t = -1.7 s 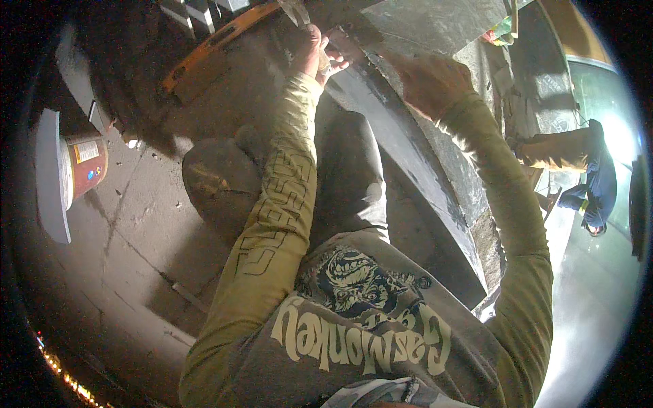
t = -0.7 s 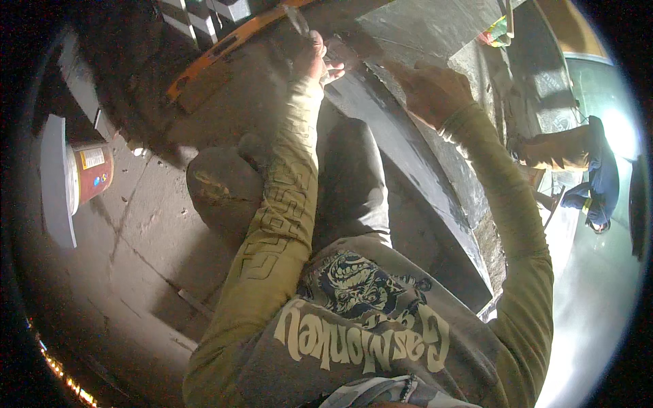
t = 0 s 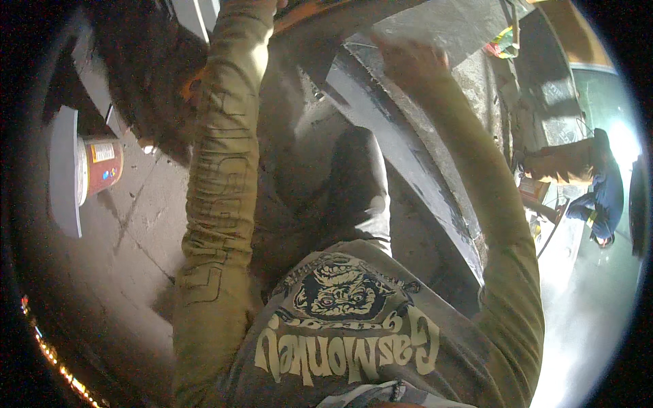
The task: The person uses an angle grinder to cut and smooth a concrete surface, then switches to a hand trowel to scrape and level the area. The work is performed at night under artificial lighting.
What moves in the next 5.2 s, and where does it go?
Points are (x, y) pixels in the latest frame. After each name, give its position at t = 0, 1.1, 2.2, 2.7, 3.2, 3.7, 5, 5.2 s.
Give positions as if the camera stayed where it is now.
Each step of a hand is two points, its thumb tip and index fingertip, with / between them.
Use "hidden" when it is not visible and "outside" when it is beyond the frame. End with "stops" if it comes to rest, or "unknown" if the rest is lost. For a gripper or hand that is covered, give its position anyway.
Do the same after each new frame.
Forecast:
wide metal putty knife: (361, 36) (399, 28) hidden (403, 82) (346, 108) (398, 154) (375, 48) (382, 43)
right hand: (393, 52)/(376, 35) (410, 32)/(409, 28) (424, 35)/(415, 17) (418, 107)/(415, 87) (359, 126)/(360, 110) (392, 174)/(403, 158) (381, 74)/(393, 54) (396, 63)/(405, 50)

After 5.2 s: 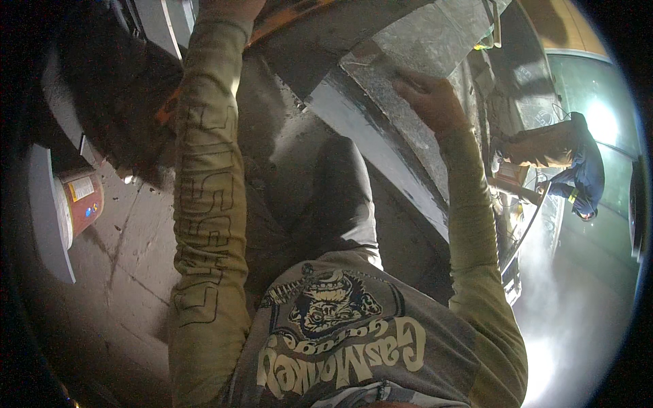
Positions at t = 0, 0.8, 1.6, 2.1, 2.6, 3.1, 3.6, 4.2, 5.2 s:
wide metal putty knife: (377, 61) (395, 36) (309, 152) (422, 120) (430, 97) (408, 105) (402, 88) (417, 92) (413, 100)
small scraper with pale handle: hidden hidden (219, 107) (232, 223) (241, 218) (264, 154) (215, 105) (212, 87) (226, 79)
left hand: outside outside/(257, 10) (239, 108)/(226, 98) (234, 244)/(218, 244) (228, 247)/(213, 234) (242, 168)/(235, 151) (208, 118)/(211, 106) (203, 91)/(208, 80) (221, 81)/(225, 73)
right hand: (394, 84)/(399, 67) (419, 34)/(411, 32) (333, 169)/(333, 159) (424, 131)/(426, 125) (431, 92)/(428, 98) (398, 102)/(384, 108) (393, 82)/(385, 90) (410, 79)/(398, 90) (388, 83)/(385, 90)

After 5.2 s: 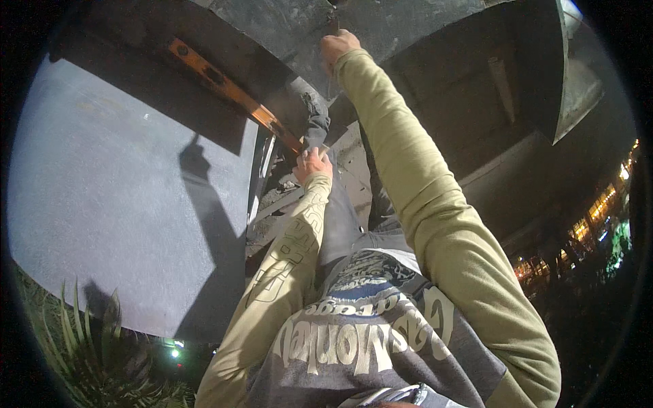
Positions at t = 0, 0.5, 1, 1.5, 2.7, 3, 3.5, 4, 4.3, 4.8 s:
wide metal putty knife: (334, 23) (331, 18) (331, 21) (324, 68) (481, 64) (401, 19) (361, 74) (393, 35) outside (422, 30)
small scraper with pale handle: (320, 151) (322, 152) (320, 154) (321, 155) (328, 156) (331, 155) (338, 158) (331, 159) (328, 158) (324, 151)
left hand: (323, 155)/(316, 150) (325, 159)/(317, 155) (324, 158)/(317, 154) (324, 159)/(316, 155) (330, 160)/(324, 158) (333, 160)/(327, 158) (338, 163)/(330, 160) (334, 163)/(327, 161) (329, 160)/(323, 161) (326, 156)/(319, 155)
right hand: (324, 54)/(325, 46) (317, 57)/(323, 60) (317, 49)/(320, 46) (323, 79)/(327, 72) (458, 66)/(460, 64) (412, 28)/(413, 31) (375, 75)/(374, 67) (393, 42)/(390, 52) outside/(409, 8) (419, 33)/(410, 38)

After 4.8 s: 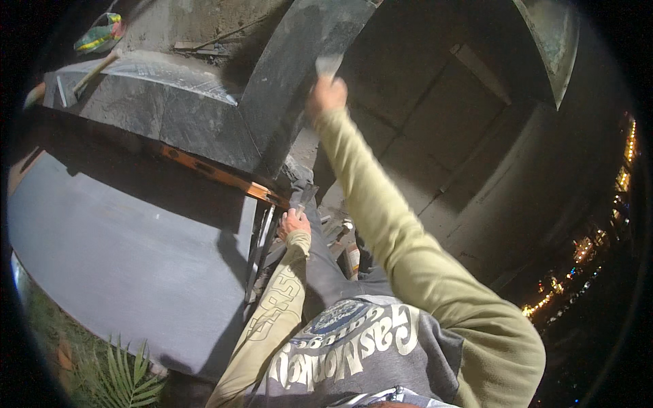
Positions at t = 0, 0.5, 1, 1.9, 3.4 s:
wide metal putty knife: (328, 67) (356, 20) (352, 3) (273, 94) (242, 83)
small scraper with pale handle: (299, 210) (299, 204) (298, 210) (308, 208) (319, 195)
left hand: (302, 214)/(296, 215) (301, 213)/(295, 213) (302, 215)/(296, 215) (313, 212)/(307, 212) (321, 194)/(316, 198)
right hand: (323, 74)/(323, 81) (351, 24)/(347, 30) (356, 8)/(354, 14) (277, 103)/(286, 105) (242, 82)/(238, 76)

